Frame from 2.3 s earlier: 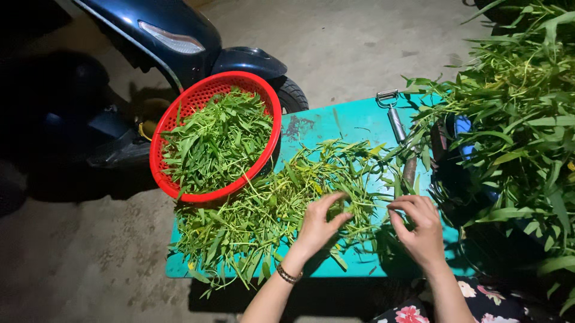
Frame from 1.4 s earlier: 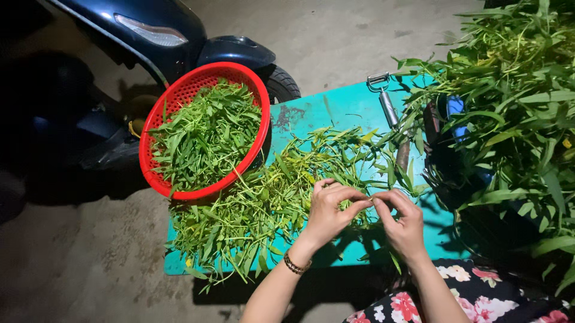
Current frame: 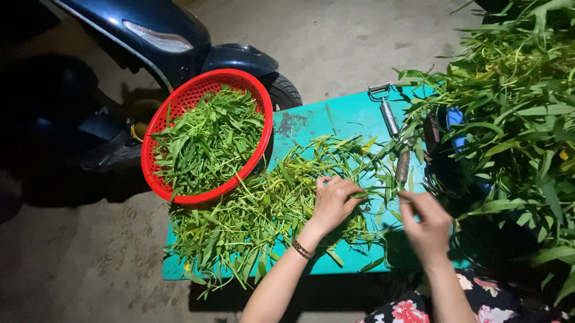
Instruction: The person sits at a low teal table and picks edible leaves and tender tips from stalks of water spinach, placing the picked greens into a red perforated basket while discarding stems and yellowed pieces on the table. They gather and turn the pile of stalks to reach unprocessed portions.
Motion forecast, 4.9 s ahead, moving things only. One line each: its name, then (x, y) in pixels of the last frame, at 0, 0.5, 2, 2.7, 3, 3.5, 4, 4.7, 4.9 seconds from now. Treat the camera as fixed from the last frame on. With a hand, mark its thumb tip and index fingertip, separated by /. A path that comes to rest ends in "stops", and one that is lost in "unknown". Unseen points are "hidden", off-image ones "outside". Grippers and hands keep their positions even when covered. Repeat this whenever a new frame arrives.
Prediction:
leafy water spinach stalk: hidden hidden (338, 147) (355, 166) (357, 177) (362, 184) (364, 176) (369, 175) (348, 166)
handful of picked water spinach leaves: (406, 240) (403, 233) (419, 236) (404, 222) (382, 221) (380, 224) (393, 220) (399, 219) (442, 216)
left hand: (363, 197)/(361, 195) (357, 203)/(360, 189) (329, 147)/(327, 142) (331, 175)/(330, 166) (346, 186)/(344, 178) (352, 200)/(351, 188) (341, 190)/(343, 183) (339, 190)/(341, 185) (316, 175)/(319, 172)
right hand: (402, 201)/(402, 192) (406, 189)/(404, 190) (404, 197)/(408, 196) (392, 186)/(394, 181) (359, 191)/(357, 178) (364, 196)/(367, 188) (392, 178)/(389, 172) (407, 178)/(406, 174) (456, 174)/(449, 173)

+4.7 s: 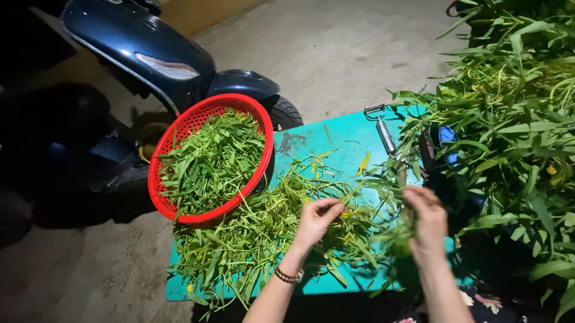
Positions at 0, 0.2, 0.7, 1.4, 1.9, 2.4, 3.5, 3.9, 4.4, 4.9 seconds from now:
leafy water spinach stalk: (370, 191) (349, 183) (337, 179) (350, 198) (339, 182) (347, 187) hidden hidden hidden hidden
handful of picked water spinach leaves: (402, 235) (445, 232) (429, 237) (399, 243) (442, 231) (399, 244) (423, 238) (424, 233) (418, 236) (408, 239)
left hand: (341, 207)/(343, 202) (318, 192)/(321, 189) (301, 190)/(304, 183) (329, 213)/(330, 208) (307, 194)/(310, 190) (316, 202)/(318, 197) (389, 211)/(388, 202) (371, 184)/(371, 183) (387, 210)/(384, 207) (374, 203)/(374, 202)
right hand: (408, 194)/(407, 190) (456, 189)/(449, 188) (425, 194)/(427, 190) (380, 204)/(378, 197) (463, 190)/(459, 183) (384, 204)/(380, 194) (427, 194)/(419, 196) (429, 191)/(423, 191) (429, 192)/(421, 190) (404, 198)/(397, 194)

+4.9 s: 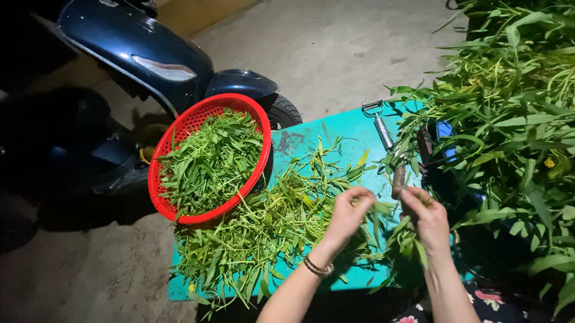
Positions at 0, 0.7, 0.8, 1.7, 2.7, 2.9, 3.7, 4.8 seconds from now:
handful of picked water spinach leaves: (410, 235) (426, 229) (431, 227) (373, 239) (401, 241) (394, 241) (423, 238) (399, 252)
left hand: (374, 200)/(375, 199) (355, 179)/(354, 167) (333, 177)/(327, 152) (350, 230)/(345, 227) (371, 222)/(369, 213) (367, 214)/(367, 212) (344, 213)/(334, 213) (372, 244)/(366, 240)
right hand: (404, 194)/(398, 191) (432, 192)/(423, 191) (443, 190)/(433, 188) (366, 230)/(359, 216) (391, 207)/(387, 204) (384, 212)/(381, 208) (415, 197)/(412, 198) (376, 226)/(372, 228)

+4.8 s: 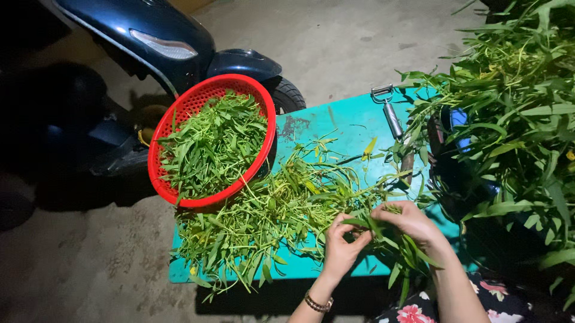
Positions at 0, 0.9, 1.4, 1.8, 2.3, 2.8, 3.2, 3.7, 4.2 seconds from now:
handful of picked water spinach leaves: (399, 240) (404, 235) (420, 237) (402, 241) (418, 239) (368, 234) (268, 163) hidden hidden
left hand: (372, 232)/(366, 228) (368, 210)/(372, 205) (351, 212)/(359, 211) (375, 222)/(380, 220) (340, 209)/(334, 192) (373, 240)/(370, 219) (264, 170)/(260, 143) (260, 136)/(236, 109) (418, 126)/(410, 112)
right hand: (377, 214)/(372, 217) (393, 205)/(386, 204) (409, 190)/(404, 190) (387, 203)/(383, 203) (417, 194)/(412, 193) (366, 208)/(359, 204) (400, 191)/(396, 200) (409, 191)/(409, 193) (458, 185)/(455, 182)

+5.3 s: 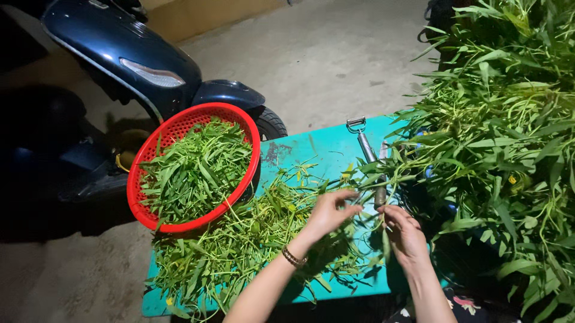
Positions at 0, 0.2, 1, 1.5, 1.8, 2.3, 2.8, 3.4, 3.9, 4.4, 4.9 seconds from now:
small bunch of water spinach tips: (385, 235) (379, 236) (394, 237) (393, 239) (377, 241) (382, 246) (388, 244) (383, 246) (379, 238) (241, 157) hidden
left hand: (360, 211)/(359, 201) (369, 206)/(364, 201) (347, 181)/(342, 173) (355, 199)/(353, 190) (363, 225)/(356, 215) (379, 205)/(380, 206) (357, 186)/(351, 171) (357, 214)/(354, 212) (383, 249)/(375, 209) (239, 164)/(240, 154) (272, 181)/(255, 150)
right hand: (386, 208)/(382, 206) (376, 211)/(371, 210) (411, 209)/(408, 210) (389, 212)/(384, 209) (370, 216)/(365, 212) (380, 217)/(372, 217) (394, 212)/(387, 212) (384, 214)/(380, 212) (397, 212)/(388, 211) (451, 218)/(451, 217) (406, 229)/(411, 217)

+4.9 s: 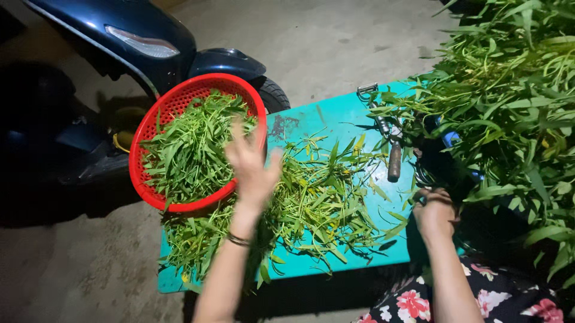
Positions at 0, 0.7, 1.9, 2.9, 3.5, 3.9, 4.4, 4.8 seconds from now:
pile of water spinach stems and scraps: (271, 215) (271, 215) (271, 215) (271, 215) (271, 215) (268, 222) (281, 225) (300, 223)
small water spinach sprig: hidden (385, 193) (429, 201) (380, 228) (160, 146) hidden hidden hidden
left hand: (278, 156)/(260, 124) (359, 207)/(355, 187) (343, 193)/(334, 169) (376, 233)/(373, 221) (194, 153)/(177, 136) (206, 224)/(179, 212) (236, 251)/(205, 222) (285, 244)/(240, 220)
right hand: (413, 200)/(419, 188) (392, 195)/(389, 192) (447, 189)/(446, 187) (390, 217)/(380, 212) (399, 201)/(395, 194) (340, 159)/(342, 133) (340, 174)/(333, 155) (353, 199)/(361, 176)

